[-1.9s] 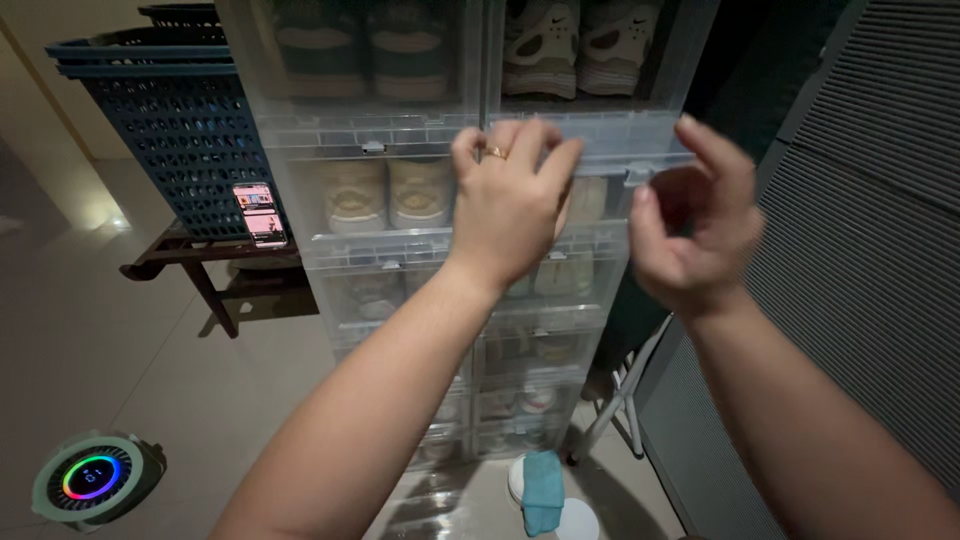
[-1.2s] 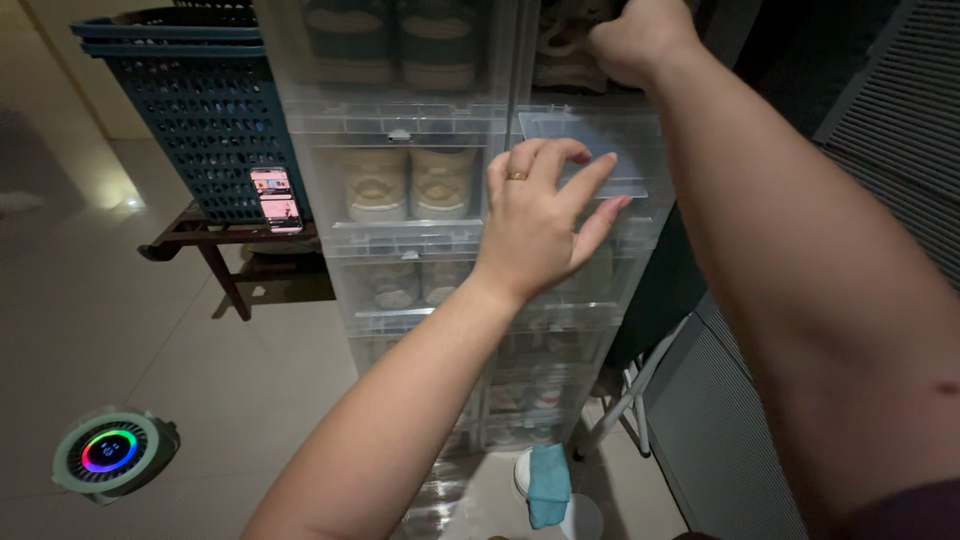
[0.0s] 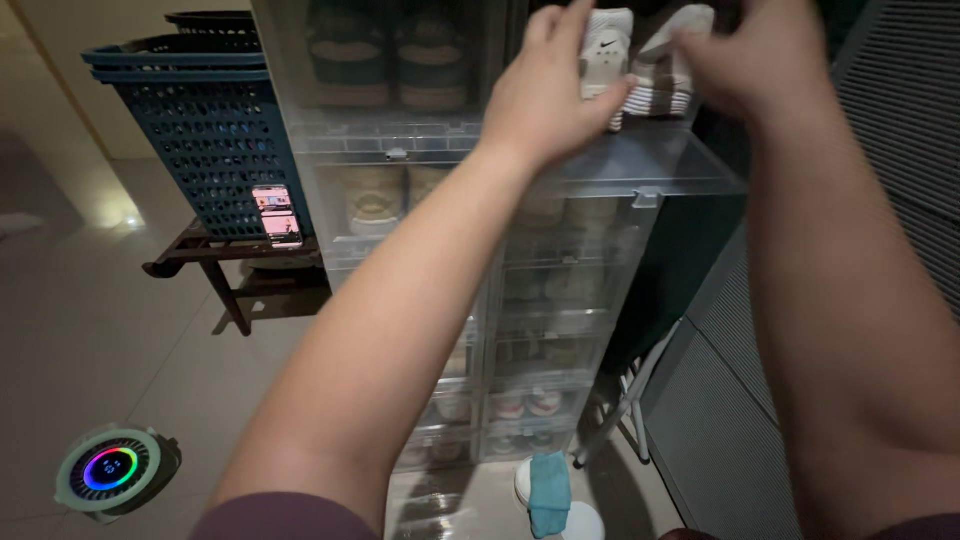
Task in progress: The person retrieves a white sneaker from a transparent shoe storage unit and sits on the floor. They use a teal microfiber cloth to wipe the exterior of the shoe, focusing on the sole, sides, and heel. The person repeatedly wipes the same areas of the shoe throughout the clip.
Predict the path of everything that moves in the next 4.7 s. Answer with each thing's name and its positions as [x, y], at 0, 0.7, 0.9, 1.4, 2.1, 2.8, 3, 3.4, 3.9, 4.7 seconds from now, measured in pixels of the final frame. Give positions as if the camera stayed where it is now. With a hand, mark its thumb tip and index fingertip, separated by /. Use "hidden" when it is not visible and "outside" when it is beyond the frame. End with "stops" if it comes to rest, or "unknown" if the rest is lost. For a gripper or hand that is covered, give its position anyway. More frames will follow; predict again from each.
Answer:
white Nike sneaker: [600, 60] [605, 77] [613, 73] [641, 70] [511, 252] [408, 467] [402, 510] [384, 505] [391, 506] [380, 485]
white Nike sneaker: [667, 63] [681, 72] [691, 71] [717, 62] [747, 186] [477, 410] [461, 486] [440, 510] [443, 514] [446, 530]
teal cloth: [549, 492] [549, 492] [549, 492] [549, 492] [549, 492] [549, 492] [549, 492] [549, 492] [549, 492] [533, 477]
left hand: [626, 85]/outside [644, 90]/[593, 40] [653, 86]/[600, 44] [694, 126]/outside [600, 405]/[458, 250] [425, 488]/[406, 452] outside/[404, 509] outside outside [464, 525]/[459, 510]
right hand: [661, 38]/outside [652, 122]/[707, 47] [662, 118]/[708, 57] [687, 99]/[727, 59] [787, 233]/[793, 234] [495, 417]/[498, 400] [456, 500]/[462, 465] outside outside [525, 480]/[550, 485]

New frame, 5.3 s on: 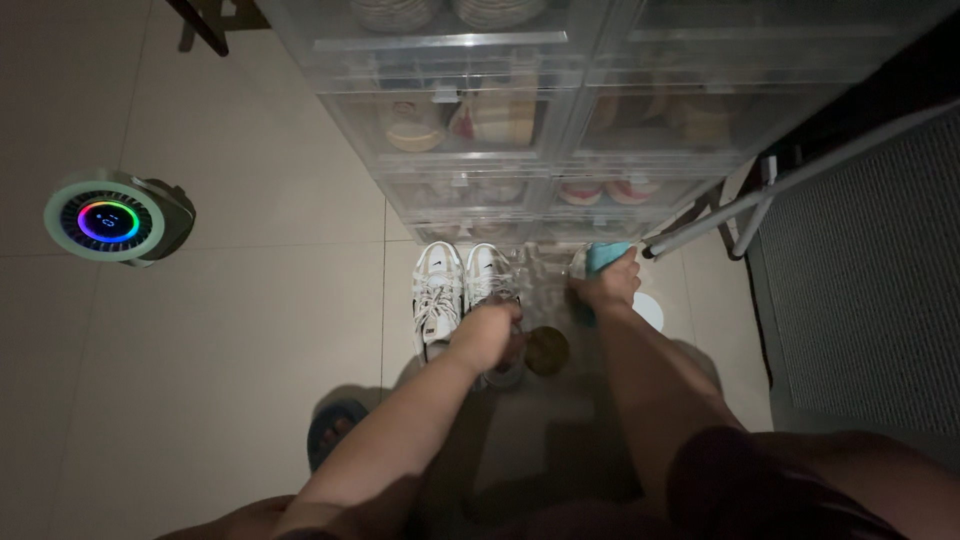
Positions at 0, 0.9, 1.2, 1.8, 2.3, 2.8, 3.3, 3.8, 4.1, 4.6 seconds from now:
teal cloth: [606, 260] [542, 234] [617, 243] [769, 220] [714, 298] [887, 208] [601, 282] [605, 288] [610, 294] [644, 243]
white tub of cleaning cream: [585, 266] [490, 221] [505, 225] [510, 238] [542, 260] [530, 250] [532, 247] [535, 251] [524, 246] [537, 248]
left hand: [521, 342]/[515, 323] [443, 203]/[516, 180] [433, 214]/[520, 175] [384, 235]/[520, 175] [376, 236]/[576, 192] [381, 223]/[578, 181] [470, 219]/[568, 177] [497, 238]/[558, 165] [475, 217]/[562, 179] [493, 213]/[572, 166]
right hand: [567, 282]/[639, 246] [557, 239]/[570, 218] [663, 225]/[676, 224] [874, 185]/[847, 185] [781, 259]/[692, 204] [896, 212]/outside [621, 334]/[620, 268] [599, 289]/[560, 273] [637, 269]/[589, 248] [683, 216]/[660, 197]

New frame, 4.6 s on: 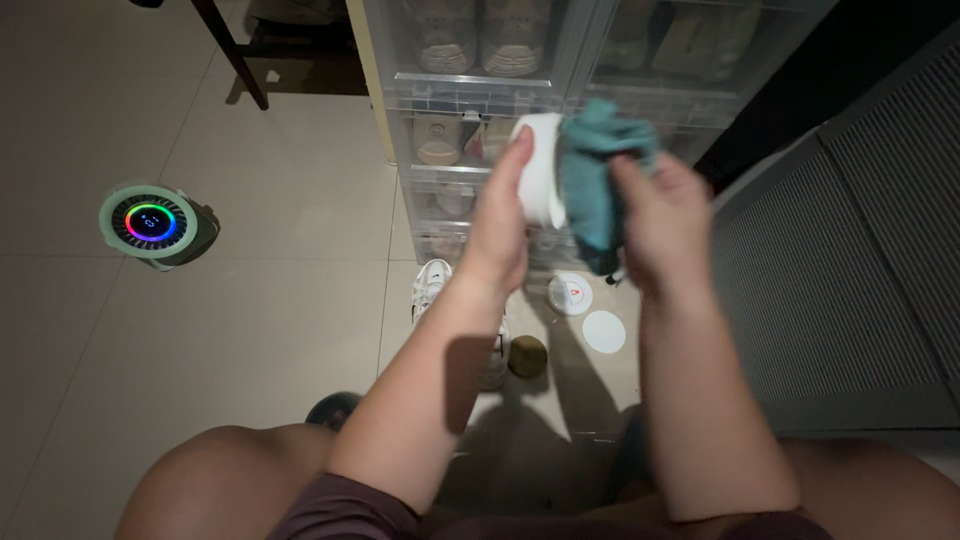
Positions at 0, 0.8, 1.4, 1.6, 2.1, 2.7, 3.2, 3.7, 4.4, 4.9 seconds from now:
white Nike sneaker: [495, 353] [495, 353] [495, 353] [495, 353] [495, 353] [495, 353] [486, 269] [448, 255] [452, 324] [499, 155]
teal cloth: [600, 177] [621, 208] [648, 245] [645, 249] [647, 258] [612, 245] [538, 236] [504, 225] [499, 171] [573, 156]
white tub of cleaning cream: [540, 170] [549, 195] [557, 267] [571, 268] [579, 273] [560, 280] stops
left hand: [521, 133]/[561, 122] [498, 169]/[547, 171] [525, 261]/[553, 257] [533, 266]/[571, 263] [540, 278]/[567, 280] [539, 297]/[529, 302] [475, 313]/[476, 322] [491, 241]/[505, 241] [446, 230]/[471, 217] [481, 151]/[537, 134]
right hand: [621, 160]/[609, 151] [650, 172]/[621, 160] [673, 219]/[653, 213] [666, 224]/[646, 221] [668, 232]/[645, 229] [634, 220]/[617, 218] [564, 205]/[531, 201] [523, 207]/[500, 194] [530, 144]/[485, 132] [612, 112]/[568, 73]

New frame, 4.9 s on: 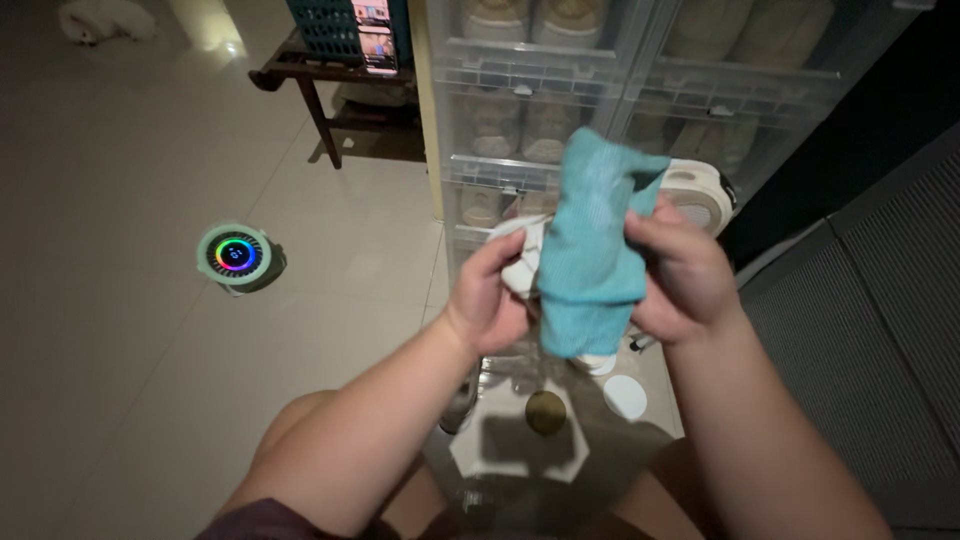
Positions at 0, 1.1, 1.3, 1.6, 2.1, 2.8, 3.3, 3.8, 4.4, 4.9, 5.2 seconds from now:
white Nike sneaker: [537, 252] [539, 220] [560, 226] [576, 228] [614, 250] [532, 243] [527, 256] [532, 264] [538, 250] [542, 268] [550, 255]
teal cloth: [597, 243] [678, 232] [683, 225] [697, 230] [756, 217] [687, 218] [619, 200] [673, 206] [673, 203] [631, 206] [663, 193]
left hand: [521, 231]/[569, 221] [543, 260]/[560, 241] [531, 250]/[555, 285] [503, 240]/[504, 294] [477, 231]/[542, 258] [484, 237]/[499, 226] [511, 243]/[505, 223] [508, 251]/[506, 230] [503, 240]/[500, 218] [518, 268]/[487, 234] [516, 269]/[488, 239]
right hand: [630, 213]/[596, 180] [696, 228]/[672, 220] [701, 217]/[680, 214] [714, 224]/[685, 212] [769, 223]/[737, 194] [713, 201]/[713, 172] [634, 223]/[639, 208] [700, 197]/[674, 188] [685, 216]/[684, 200] [629, 243]/[600, 201] [662, 219]/[648, 195]

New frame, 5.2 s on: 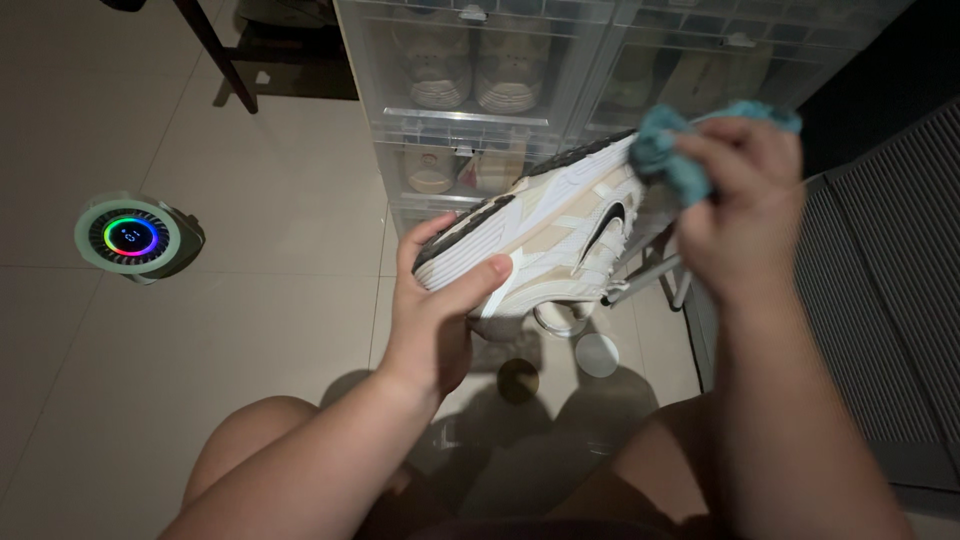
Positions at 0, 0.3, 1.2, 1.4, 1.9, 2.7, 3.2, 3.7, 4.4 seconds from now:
white Nike sneaker: [537, 237] [526, 254] [564, 228] [562, 225] [597, 249] [548, 262] [536, 259] [530, 243] [502, 288]
teal cloth: [682, 147] [635, 172] [762, 128] [781, 127] [766, 125] [666, 130] [694, 102] [666, 102] [597, 167]
left hand: [495, 263]/[453, 216] [497, 265]/[454, 216] [487, 254]/[481, 215] [477, 244]/[493, 218] [494, 297]/[519, 249] [529, 275]/[536, 248] [527, 250]/[534, 226] [515, 253]/[530, 215] [515, 262]/[534, 231]
right hand: [677, 182]/[662, 151] [614, 235]/[591, 197] [761, 147]/[771, 116] [774, 142]/[792, 114] [748, 137]/[768, 109] [667, 154]/[667, 120] [694, 164]/[662, 107] [677, 146]/[658, 97] [594, 229]/[568, 194]

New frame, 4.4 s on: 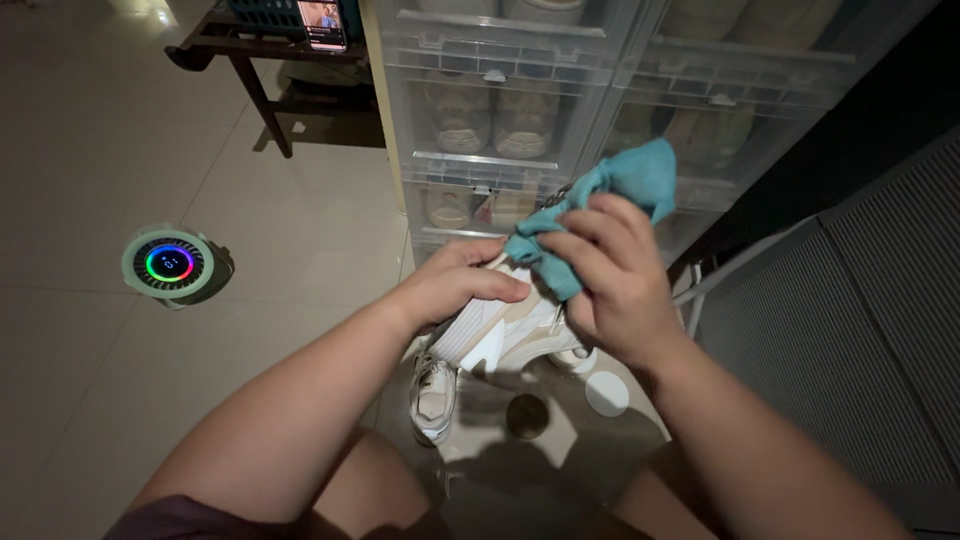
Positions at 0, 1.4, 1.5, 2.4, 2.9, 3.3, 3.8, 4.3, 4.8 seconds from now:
white Nike sneaker: [510, 315] [543, 300] [520, 321] [553, 293] [521, 310] [575, 289] stops
teal cloth: [593, 210] [657, 172] [600, 206] [673, 171] [600, 205] [654, 159] [798, 171] [798, 183] [780, 192]
left hand: [521, 291]/[539, 265] [526, 302]/[538, 277] [529, 298]/[544, 275] [527, 301]/[539, 282] [517, 291]/[534, 279] [527, 318]/[553, 267] [509, 318]/[552, 258] stops
right hand: [591, 263]/[567, 232] [648, 222]/[634, 183] [587, 264]/[572, 234] [680, 187]/[673, 164] [592, 257]/[574, 231] [666, 197]/[665, 183] [795, 196]/[809, 175] [788, 205]/[808, 176] [776, 215]/[789, 174]

